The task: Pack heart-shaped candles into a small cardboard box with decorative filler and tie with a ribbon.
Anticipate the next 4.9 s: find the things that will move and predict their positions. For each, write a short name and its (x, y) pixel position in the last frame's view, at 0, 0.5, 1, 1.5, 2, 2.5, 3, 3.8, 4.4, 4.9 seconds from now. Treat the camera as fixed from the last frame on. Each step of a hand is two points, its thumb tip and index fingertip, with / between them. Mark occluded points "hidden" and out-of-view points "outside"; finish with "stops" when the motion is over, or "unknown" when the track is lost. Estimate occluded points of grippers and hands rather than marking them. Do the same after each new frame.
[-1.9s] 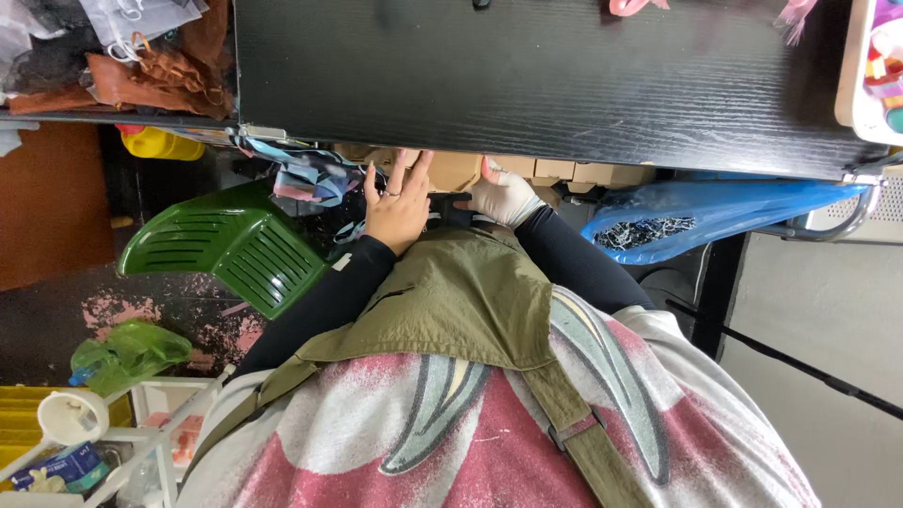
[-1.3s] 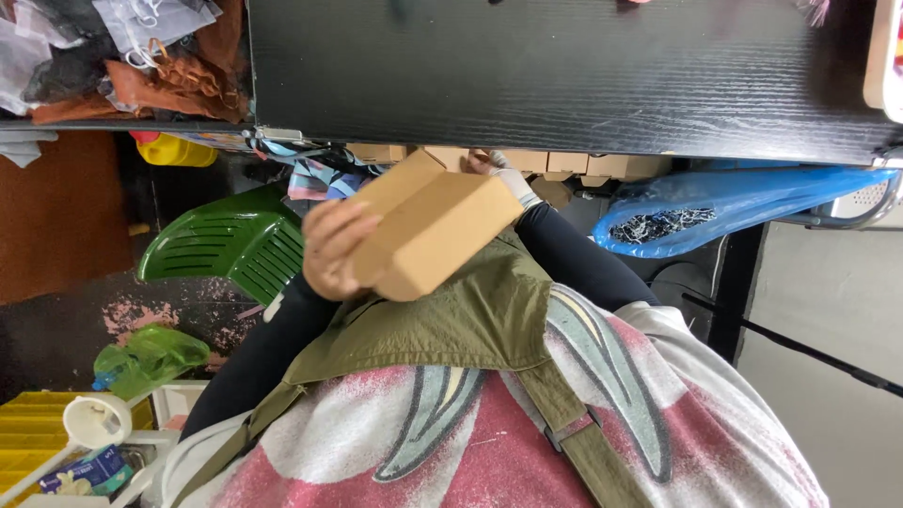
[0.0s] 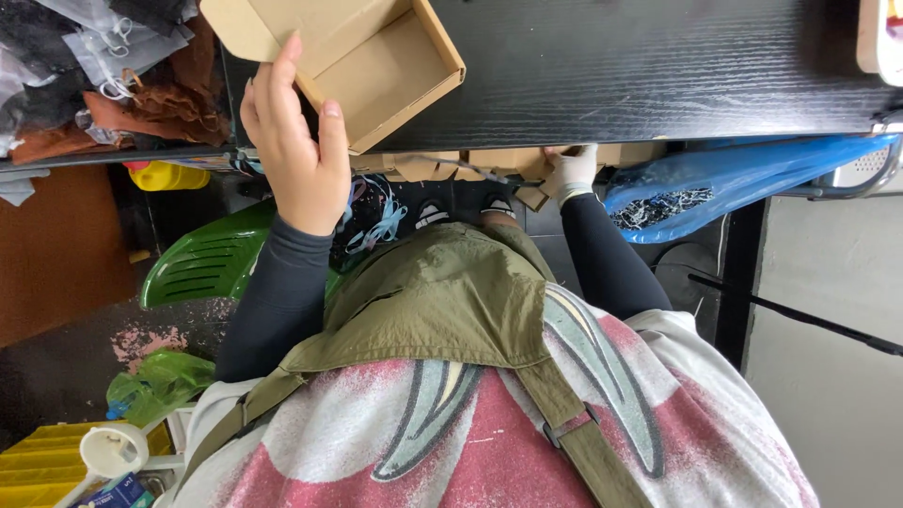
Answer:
small open cardboard box: (360, 63) (387, 70) (494, 59) stops
blue plastic bag: (713, 186) (713, 186) (692, 188) (693, 190) (684, 199) (713, 197) (714, 190) (719, 189) (718, 192) (706, 186)
bunch of shredded paper filler: hidden hidden hidden hidden hidden hidden (606, 196) (690, 199) (647, 201) (795, 209)
left hand: (334, 105)/(293, 44) (350, 109)/(322, 43) (460, 66)/(446, 11) (595, 231)/(596, 223) (581, 206)/(583, 175) (594, 212)/(608, 173) (591, 230)/(606, 168) (583, 205)/(576, 187) (595, 213)/(591, 197) (582, 208)/(583, 199)
right hand: (545, 145)/(570, 130) (523, 157)/(576, 144) (571, 230)/(589, 238) (584, 237)/(614, 195) (601, 235)/(589, 236) (647, 200)/(659, 195) (596, 221)/(617, 204) (744, 199)/(731, 198) (645, 198)/(655, 192) (822, 204)/(804, 197)

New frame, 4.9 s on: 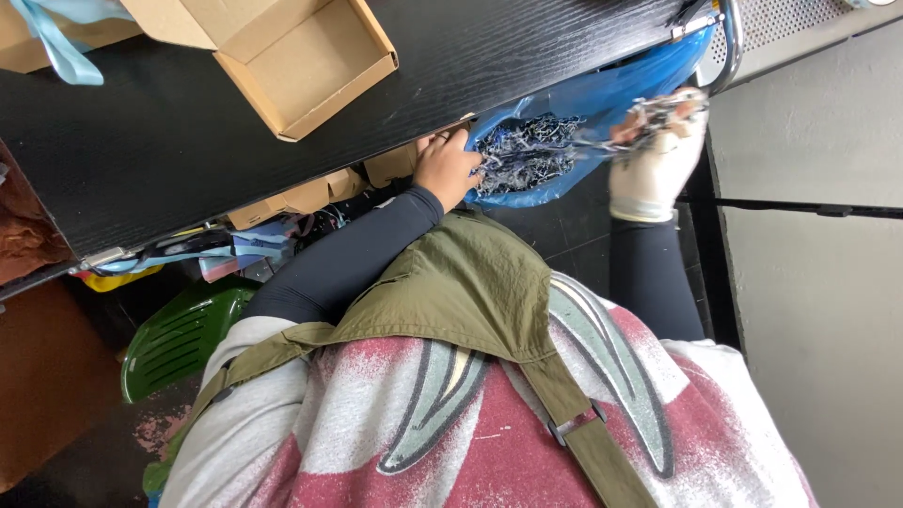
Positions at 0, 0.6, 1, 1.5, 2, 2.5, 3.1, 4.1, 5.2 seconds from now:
blue plastic bag: (581, 120) (599, 106) (593, 108) (591, 111) (583, 110) (593, 107) (583, 123) (598, 114) (598, 114)
bunch of shredded paper filler: (652, 120) (547, 141) (575, 142) (555, 152) (584, 127) (579, 115) (643, 112) (520, 179) (319, 144)
left hand: (480, 176)/(478, 166) (487, 180)/(485, 165) (487, 176)/(485, 161) (487, 176)/(480, 162) (479, 177)/(480, 164) (495, 177)/(503, 113) (493, 168)/(496, 164) (483, 120)/(552, 147) (228, 98)/(288, 17)
right hand: (671, 107)/(659, 104) (556, 146)/(543, 140) (579, 121)/(586, 106) (555, 165)/(558, 148) (632, 101)/(601, 97) (572, 108)/(578, 115) (667, 96)/(660, 89) (546, 168)/(533, 139) (346, 216)/(309, 127)

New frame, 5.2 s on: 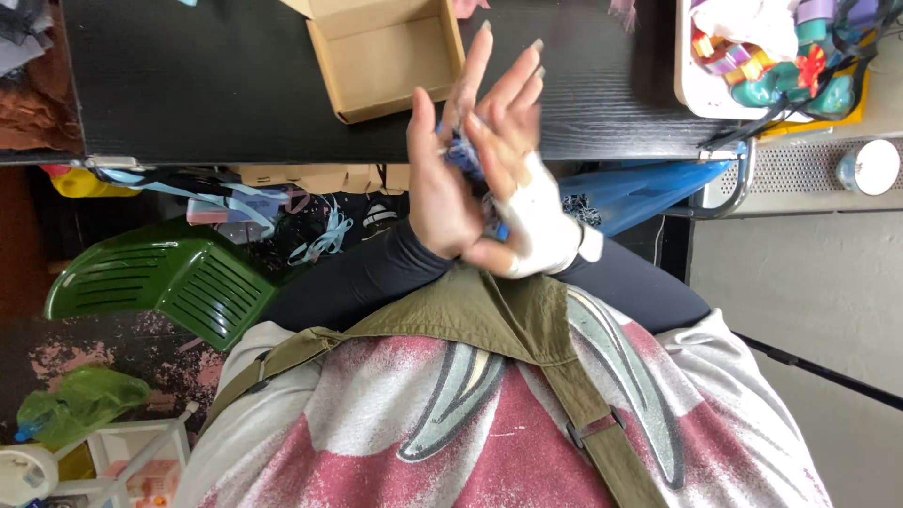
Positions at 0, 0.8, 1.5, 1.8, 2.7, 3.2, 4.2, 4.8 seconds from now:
small open cardboard box: (387, 49) (385, 26) (404, 69) (405, 71) (423, 58) (423, 46) stops
bunch of shredded paper filler: (468, 158) (393, 61) (353, 87) (372, 93) (419, 92) (420, 80) stops
left hand: (419, 96)/(495, 50) (415, 87)/(414, 17) (353, 175)/(342, 119) (345, 173)/(337, 119) (400, 153)/(376, 109) (384, 131)/(373, 103) (365, 114)/(361, 47) (356, 91)/(350, 49)
right hand: (465, 226)/(480, 144) (413, 145)/(440, 91) (355, 164)/(404, 121) (394, 182)/(435, 125) (430, 173)/(464, 117) (551, 101)/(565, 106) (731, 47)/(749, 35) (723, 51)/(732, 26)

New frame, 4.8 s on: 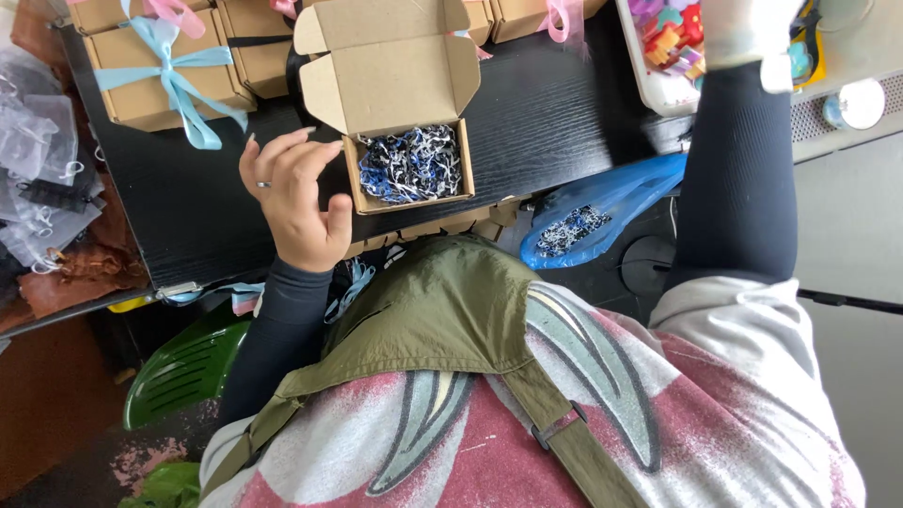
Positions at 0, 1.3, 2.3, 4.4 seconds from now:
white wiping tissue: hidden (517, 228) (508, 182) hidden
purple heart candle: hidden (475, 242) (464, 252) (296, 174)
left hand: (345, 186)/(331, 146) (474, 267)/(447, 135) (470, 284)/(470, 214) (324, 186)/(284, 162)
right hand: (699, 26)/outside (514, 197)/(476, 209) (539, 189)/(550, 121) outside

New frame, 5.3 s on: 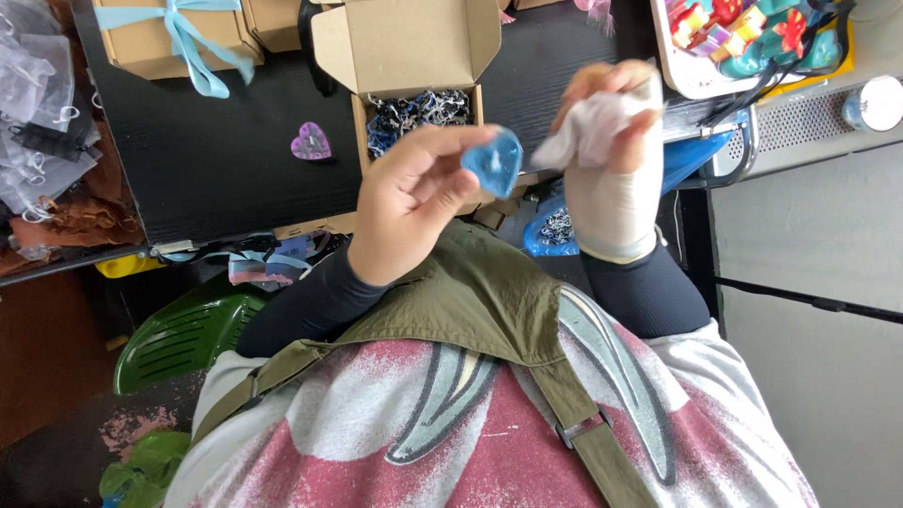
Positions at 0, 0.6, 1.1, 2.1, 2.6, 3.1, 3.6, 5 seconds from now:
white wiping tissue: (595, 127) (528, 204) (532, 212) (583, 189) (547, 177) hidden hidden (500, 200)
blue heart candle: (492, 162) (464, 200) (481, 192) (538, 221) (492, 205) (270, 165) (276, 166) (287, 165)
left hand: (479, 183)/(489, 142) (456, 207)/(457, 120) (475, 211)/(479, 163) (540, 262)/(549, 194) (516, 235)/(490, 184) (307, 176)/(269, 158) (304, 178)/(263, 165) (459, 227)/(454, 149)
right hand: (635, 131)/(593, 105) (489, 202)/(507, 191) (513, 231)/(537, 216) (585, 236)/(539, 137) (529, 222)/(488, 155) (764, 12)/(759, 18) outside (492, 221)/(491, 150)

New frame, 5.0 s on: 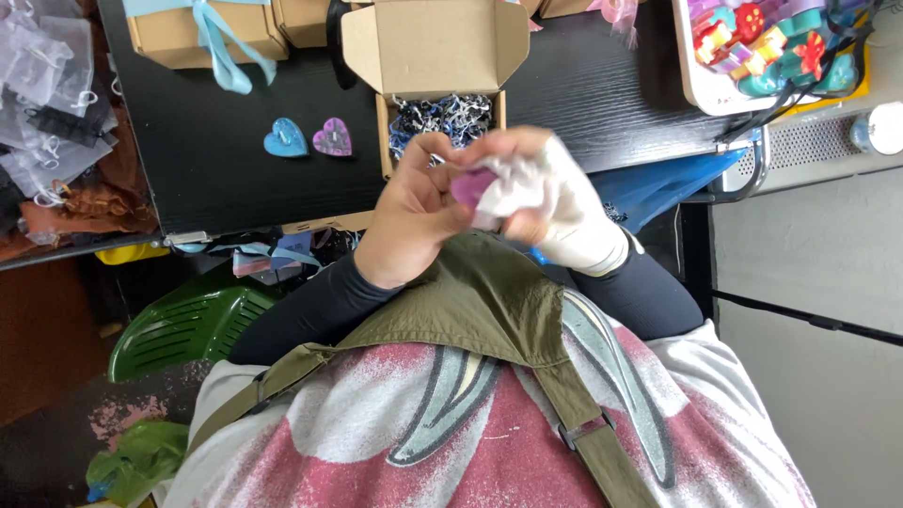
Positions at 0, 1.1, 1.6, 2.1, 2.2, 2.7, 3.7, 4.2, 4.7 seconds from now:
white wiping tissue: (515, 190) (556, 157) (547, 197) (558, 184) (612, 144) hidden hidden hidden hidden
pink heart candle: (473, 188) (469, 202) (506, 225) (488, 194) (456, 174) (391, 172) (315, 149) stops
bunch of white organza pouches: (35, 59) (35, 59) (35, 59) (35, 59) (35, 59) (35, 59) (35, 59) (60, 97) (37, 72)
left hand: (471, 217)/(466, 140) (461, 244)/(458, 173) (518, 265)/(521, 199) (499, 220)/(498, 164) (478, 207)/(467, 147) (408, 190)/(386, 140) (178, 117)/(136, 80) (115, 72)/(68, 21) (10, 88)/outside
right hand: (506, 212)/(507, 141) (550, 195)/(529, 130) (541, 233)/(494, 145) (547, 193)/(527, 150) (588, 151)/(597, 108) (695, 73)/(796, 10) (622, 97)/(622, 98) (620, 92)/(626, 80) (617, 89)/(625, 79)

